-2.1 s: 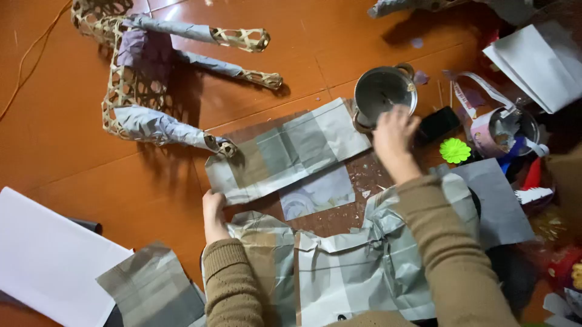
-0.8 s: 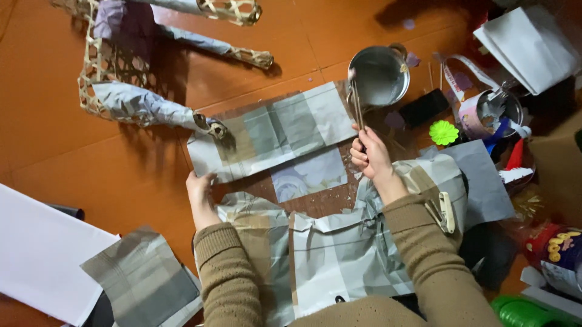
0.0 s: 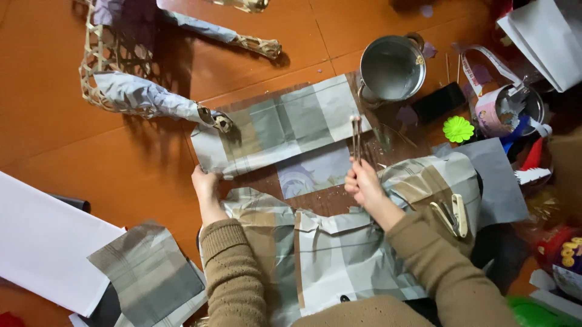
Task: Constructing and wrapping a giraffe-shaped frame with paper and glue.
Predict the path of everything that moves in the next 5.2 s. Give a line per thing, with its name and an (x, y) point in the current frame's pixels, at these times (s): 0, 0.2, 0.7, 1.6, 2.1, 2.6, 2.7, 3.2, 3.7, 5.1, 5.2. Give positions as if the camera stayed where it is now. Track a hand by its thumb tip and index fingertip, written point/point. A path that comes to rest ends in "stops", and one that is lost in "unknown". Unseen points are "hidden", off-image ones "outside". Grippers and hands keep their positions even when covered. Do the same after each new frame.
grey and brown plaid paper strip: (277, 125) (279, 119) (278, 137) (287, 141) (279, 154) (250, 182) (247, 183) (227, 173) (239, 162) (292, 153) (294, 151)
wooden glue swab sticks: (356, 139) (345, 108) (334, 140) (360, 159) (267, 165) (208, 181) (196, 175) (199, 201) (243, 174) (328, 137) (360, 130)
left hand: (220, 173)/(211, 162) (221, 174)/(212, 164) (212, 187)/(216, 175) (216, 182)/(215, 167) (217, 186)/(218, 176) (214, 190)/(214, 179) (213, 192)/(214, 180) (194, 168)/(204, 168) (201, 178)/(204, 171) (208, 174)/(210, 169) (208, 172)/(210, 168)
right hand: (355, 161)/(351, 160) (341, 129)/(339, 128) (357, 175)/(356, 156) (374, 181)/(371, 169) (309, 188)/(294, 166) (255, 190)/(236, 175) (245, 184)/(227, 166) (246, 209)/(236, 194) (279, 181)/(277, 185) (344, 157)/(341, 147) (370, 149)/(368, 142)

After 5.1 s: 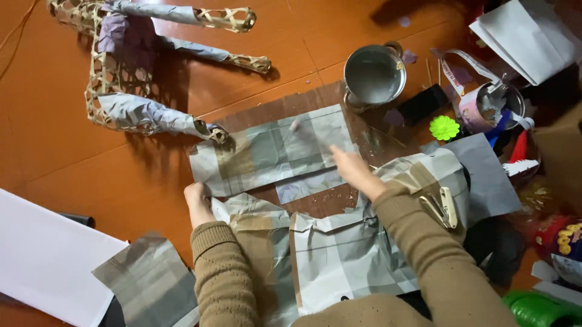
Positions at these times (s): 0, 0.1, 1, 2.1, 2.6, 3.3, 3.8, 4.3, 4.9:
woven bamboo giraffe frame: (123, 56) (123, 56) (123, 56) (57, 108) (272, 119) (284, 124) (279, 131) (301, 140) (301, 140)
grey and brown plaid paper strip: (273, 150) (275, 148) (236, 183) (236, 183) (236, 183) (236, 183) (236, 183) (224, 196) (223, 157)
wooden glue swab sticks: (313, 137) (344, 130) (378, 100) (367, 105) stops
left hand: (205, 186)/(207, 181) (205, 184)/(206, 180) (184, 175)/(176, 171) (204, 162)/(191, 158) (258, 190)/(266, 188) (268, 193)/(264, 187) (259, 188)/(261, 183) (194, 179)/(187, 177) (205, 189)/(200, 192)
right hand: (334, 158)/(330, 149) (359, 149)/(357, 143) (387, 104)/(385, 97) (229, 190)/(201, 163) (331, 172)/(323, 177) (327, 165)/(314, 177) (314, 165)/(307, 173) (335, 149)/(336, 146) (339, 124)/(332, 126)

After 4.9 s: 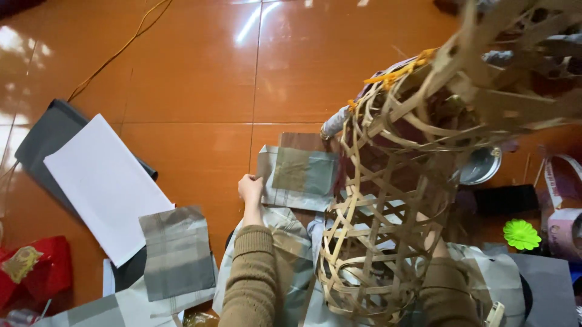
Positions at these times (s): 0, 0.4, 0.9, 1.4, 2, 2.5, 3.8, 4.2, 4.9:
woven bamboo giraffe frame: (396, 182) (396, 182) (396, 182) (396, 182) (396, 182) (396, 182) (386, 184) (404, 192) (393, 180)
grey and brown plaid paper strip: (314, 178) (320, 172) (341, 184) outside hidden hidden hidden hidden hidden
left hand: (260, 178)/(255, 179) (260, 173)/(255, 171) (259, 175)/(256, 173) (250, 179)/(254, 181) (253, 251)/(259, 243) (272, 196)/(280, 190) (301, 225)/(319, 216) (360, 223)/(342, 175) (375, 222)/(337, 163)
right hand: (415, 173)/(406, 171) (431, 189)/(423, 188) (397, 192)/(402, 186) (452, 219)/(453, 199) (529, 305)/(514, 263) (525, 292)/(502, 239) (454, 272)/(412, 226) (413, 269)/(407, 223) (384, 234)/(389, 213)

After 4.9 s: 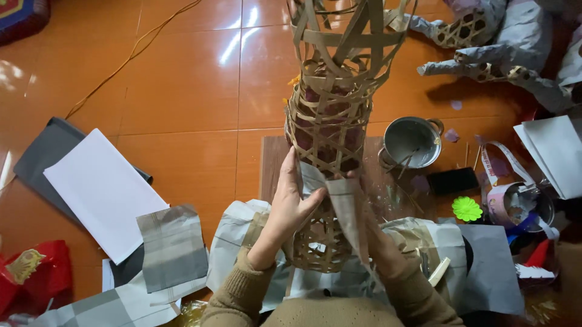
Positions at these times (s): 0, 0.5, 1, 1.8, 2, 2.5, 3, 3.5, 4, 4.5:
woven bamboo giraffe frame: (327, 150) (326, 153) (328, 152) (332, 147) (329, 146) (310, 124) (266, 96) (187, 102) (186, 121) (191, 115)
grey and brown plaid paper strip: (338, 193) (327, 185) (320, 198) (321, 190) (318, 192) (315, 179) (300, 145) (282, 107) (282, 107) (281, 115)
left hand: (324, 191)/(292, 146) (323, 200)/(321, 185) (326, 215)/(321, 183) (312, 184)/(278, 148) (308, 183)/(284, 145) (293, 160)/(287, 131) (273, 136)/(248, 110) (241, 133)/(219, 124) (241, 139)/(227, 129) (243, 140)/(217, 135)
right hand: (335, 204)/(334, 182) (338, 212)/(334, 195) (330, 233)/(321, 195) (311, 236)/(311, 204) (310, 235)/(305, 198) (350, 216)/(356, 202) (339, 204)/(339, 199) (312, 173)/(331, 160) (314, 162)/(328, 146) (308, 158)/(308, 170)

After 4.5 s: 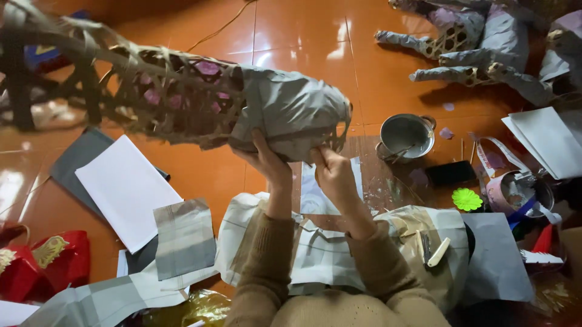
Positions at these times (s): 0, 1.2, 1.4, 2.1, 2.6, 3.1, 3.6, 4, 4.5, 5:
woven bamboo giraffe frame: (214, 102) (289, 110) (293, 106) (296, 102) (293, 104) (291, 102) (291, 107) (284, 118) stops
grey and brown plaid paper strip: (289, 114) (337, 119) stops
wooden glue swab sticks: (400, 153) (400, 153) (400, 153) (400, 153) (400, 153) (400, 153) (400, 153) (421, 146) (398, 159) (406, 144)
left hand: (255, 133)/(232, 130) (269, 183)/(261, 177) (267, 180)/(260, 178) (267, 178)/(261, 175) (265, 179)/(259, 170) (265, 181)/(261, 176) (263, 190)/(250, 173) (239, 211)/(227, 197) (293, 167)/(295, 150) (308, 146)/(321, 124)
right hand: (312, 150)/(312, 162) (337, 191)/(340, 177) (330, 190)/(335, 185) (354, 180)/(358, 174) (344, 182)/(347, 178) (351, 141)/(354, 137) (382, 155)/(386, 151) (421, 165)/(421, 165) (397, 180)/(399, 173) (417, 176)/(408, 171)

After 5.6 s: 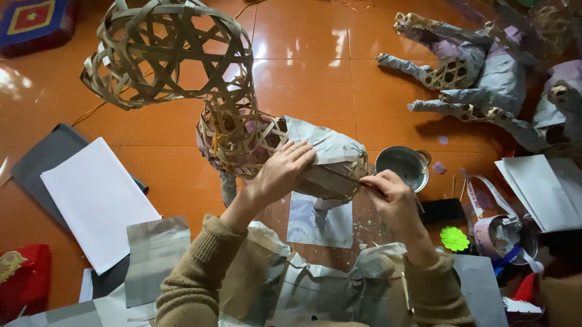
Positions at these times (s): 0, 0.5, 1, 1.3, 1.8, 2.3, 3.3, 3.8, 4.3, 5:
wooden glue swab sticks: (350, 179) (374, 190) (414, 180) (411, 174) (413, 187) (413, 187) (413, 187) (413, 187) hidden hidden
pale blue floral paper piece: (320, 221) (320, 221) (320, 221) (320, 221) (320, 221) (320, 221) (324, 206) (321, 189) (193, 225) (189, 241)
left hand: (303, 169)/(313, 151) (298, 173)/(310, 158) (313, 192)/(313, 161) (304, 190)/(311, 168) (207, 208)/(192, 195) (234, 196)/(228, 186) (305, 214)/(289, 210) (301, 198)/(298, 196) (162, 249)/(157, 252) (157, 266)/(151, 269)
right hand: (364, 189)/(362, 181) (404, 211)/(403, 204) (429, 206)/(430, 196) (411, 189)/(415, 178) (328, 226)/(333, 206) (311, 214)/(310, 207) (348, 219)/(351, 221) (344, 201)/(342, 198) (345, 204)/(345, 206) (340, 198)/(341, 200)

